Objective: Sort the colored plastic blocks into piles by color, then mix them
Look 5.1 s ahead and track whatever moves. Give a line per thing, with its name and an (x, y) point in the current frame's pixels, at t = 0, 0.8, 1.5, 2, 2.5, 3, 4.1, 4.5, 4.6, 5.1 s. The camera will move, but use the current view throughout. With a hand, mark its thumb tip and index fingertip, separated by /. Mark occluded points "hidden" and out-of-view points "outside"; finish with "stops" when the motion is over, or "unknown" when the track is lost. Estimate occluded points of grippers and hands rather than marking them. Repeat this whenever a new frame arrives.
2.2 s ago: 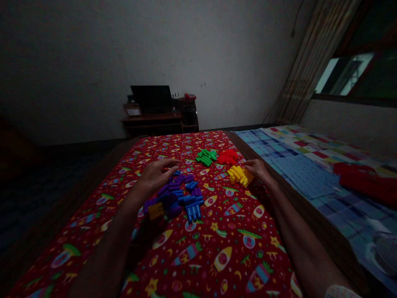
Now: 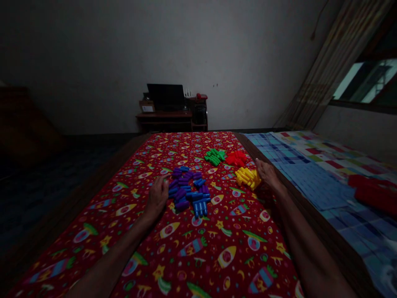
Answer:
purple plastic block: hidden hidden (178, 188) (212, 175) (213, 175) (213, 175) (213, 175) hidden hidden hidden
purple plastic block: hidden hidden (158, 190) (153, 187) (184, 180) (212, 175) (214, 177) hidden hidden hidden
purple plastic block: hidden hidden hidden (192, 198) (192, 198) (192, 198) (189, 195) (209, 178) stops
left hand: (168, 181)/(171, 177) (175, 169)/(179, 172) (161, 186)/(164, 184) (161, 188)/(161, 185) (183, 189)/(183, 178) (181, 197)/(186, 192) (186, 199)/(187, 185) (173, 198)/(175, 194) (173, 199)/(175, 194) (172, 204)/(176, 195)
right hand: (256, 159)/(253, 168) (176, 172)/(171, 171) (178, 193)/(174, 189) (217, 176)/(215, 175) (187, 189)/(181, 185) (208, 177)/(204, 175) (191, 192)/(187, 190) (212, 175)/(210, 177) (218, 172)/(216, 173) (216, 172)/(215, 168)

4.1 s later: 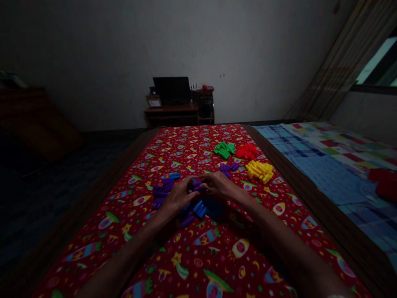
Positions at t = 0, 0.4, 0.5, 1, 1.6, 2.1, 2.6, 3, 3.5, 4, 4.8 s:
purple plastic block: (200, 187) (219, 171) (222, 171) (219, 171) (220, 171) hidden hidden hidden hidden hidden hidden
purple plastic block: hidden hidden hidden hidden (185, 186) (219, 172) hidden hidden hidden hidden hidden
purple plastic block: hidden hidden hidden hidden (159, 224) (159, 224) (154, 215) (208, 200) (218, 188) (227, 178) (230, 179)
left hand: (197, 191)/(198, 177) (185, 190)/(186, 186) (185, 191)/(186, 186) (184, 195)/(187, 188) (186, 181)/(184, 174) (173, 197)/(173, 191) (165, 211)/(166, 208) (177, 187)/(177, 184) (163, 192)/(162, 189) (162, 187)/(161, 185) (173, 175)/(174, 171)
right hand: (202, 184)/(198, 182) (222, 167)/(220, 170) (228, 165)/(226, 166) (226, 165)/(224, 162) (197, 187)/(194, 185) (224, 168)/(225, 173) (213, 172)/(211, 177) (212, 181)/(209, 184) (220, 199)/(217, 197) (229, 178)/(227, 177) (236, 174)/(236, 175)

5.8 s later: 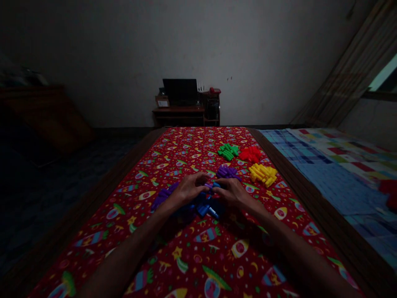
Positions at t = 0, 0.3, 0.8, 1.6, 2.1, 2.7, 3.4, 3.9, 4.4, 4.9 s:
purple plastic block: (173, 188) (199, 178) (223, 175) hidden hidden hidden hidden hidden hidden hidden
purple plastic block: (161, 199) hidden hidden (173, 191) (203, 202) (203, 202) (223, 175) (223, 177) hidden hidden
purple plastic block: hidden hidden hidden hidden hidden (178, 185) (181, 186) (185, 186) (185, 186) (192, 178)
blue plastic block: (215, 187) (213, 195) (211, 210) (211, 210) (211, 210) (211, 210) (211, 210) hidden hidden hidden
left hand: (208, 189)/(211, 180) (200, 179)/(200, 171) (192, 179)/(193, 175) (169, 189)/(167, 184) (192, 183)/(193, 180) (175, 189)/(178, 183) (202, 211)/(208, 191) (199, 206)/(204, 193) (184, 190)/(186, 181) (192, 185)/(194, 178)
right hand: (214, 189)/(214, 190) (211, 195)/(212, 198) (223, 181)/(223, 182) (219, 181)/(215, 182) (218, 183)/(213, 187) (200, 231)/(190, 219) (227, 181)/(219, 170) (227, 176)/(220, 172) (206, 211)/(195, 210) (211, 192)/(204, 180)

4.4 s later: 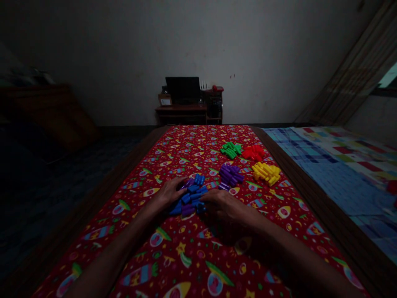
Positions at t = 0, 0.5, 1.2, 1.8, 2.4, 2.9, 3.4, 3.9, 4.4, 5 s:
purple plastic block: (187, 184) (195, 176) (226, 173) hidden hidden hidden hidden hidden hidden hidden
purple plastic block: (187, 210) (187, 210) (187, 210) (187, 210) (190, 187) (209, 193) hidden hidden hidden hidden
left hand: (187, 188)/(188, 179) (195, 183)/(197, 175) (185, 189)/(187, 187) (196, 192)/(196, 191) (190, 197)/(193, 190) (205, 194)/(204, 194) (200, 198)/(202, 192) (185, 186)/(188, 181) (175, 205)/(180, 193) (171, 189)/(175, 188)
right hand: (208, 208)/(198, 207) (213, 190)/(207, 178) (230, 173)/(228, 168) (228, 174)/(225, 174) (236, 168)/(233, 170) (213, 198)/(206, 193) (220, 174)/(218, 176) (221, 205)/(216, 200) (204, 208)/(199, 194) (227, 192)/(226, 190)

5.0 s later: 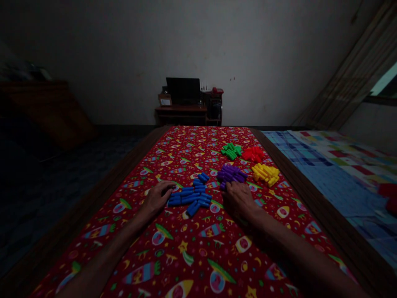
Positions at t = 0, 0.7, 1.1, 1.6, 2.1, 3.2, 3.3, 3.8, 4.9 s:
short blue plastic block: (203, 178) (203, 178) (203, 178) (213, 184) (225, 191) (250, 195) (259, 193) (266, 193) (266, 193)
blue plastic block: hidden hidden hidden hidden (194, 205) (194, 205) (194, 205) (214, 206) (244, 215)
blue plastic block: hidden hidden hidden hidden hidden (202, 196) (202, 196) hidden (219, 209)
blue plastic block: hidden hidden hidden hidden hidden (189, 188) (191, 190) (183, 194) (183, 194)
left hand: (172, 188)/(176, 187) (172, 189)/(177, 190) (173, 189)/(177, 190) (193, 216)/(190, 185) (197, 198)/(197, 182) (192, 189)/(193, 184) (193, 191)/(193, 187) (219, 209)/(217, 206) (217, 213)/(217, 211)
right hand: (228, 192)/(227, 190) (235, 181)/(238, 176) (238, 175)/(241, 173) (191, 187)/(188, 184) (227, 194)/(223, 184) (248, 199)/(245, 192) (258, 197)/(256, 191) (227, 214)/(221, 199) (244, 215)/(240, 211)

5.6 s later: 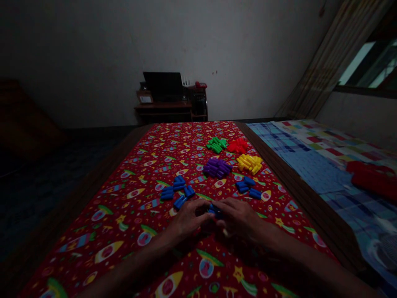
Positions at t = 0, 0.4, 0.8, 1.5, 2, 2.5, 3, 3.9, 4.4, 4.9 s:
blue plastic block: (213, 210) (240, 190) (243, 187) hidden hidden hidden hidden hidden hidden hidden
blue plastic block: (180, 202) (189, 202) (199, 203) (245, 190) (243, 193) hidden hidden hidden hidden hidden
blue plastic block: (189, 191) (189, 191) (189, 191) (205, 206) (215, 216) (234, 186) (235, 187) hidden hidden hidden
blue plastic block: (179, 186) (179, 186) (179, 186) (179, 186) (179, 186) (180, 185) (204, 206) (236, 188) hidden hidden
blue plastic block: (180, 180) (180, 180) (180, 180) (180, 180) (180, 180) (180, 180) (180, 180) (189, 186) (217, 198) (235, 188)
blue plastic block: (167, 193) (167, 193) (167, 193) (167, 193) (167, 193) (167, 193) (167, 193) (167, 193) (167, 193) (177, 192)
left hand: (212, 213)/(215, 209) (191, 205)/(193, 196) (199, 210)/(199, 190) (192, 198)/(199, 190) (211, 213)/(212, 200) (181, 191)/(182, 182) (205, 209)/(205, 202) (189, 190)/(189, 187) (198, 200)/(202, 200) (182, 199)/(181, 187)
right hand: (221, 217)/(214, 205) (243, 194)/(239, 188) (225, 209)/(216, 200) (254, 192)/(250, 186) (221, 216)/(216, 211) (236, 185)/(233, 185) (213, 209)/(207, 203) (235, 180)/(232, 181) (224, 203)/(217, 202) (237, 201)/(231, 200)

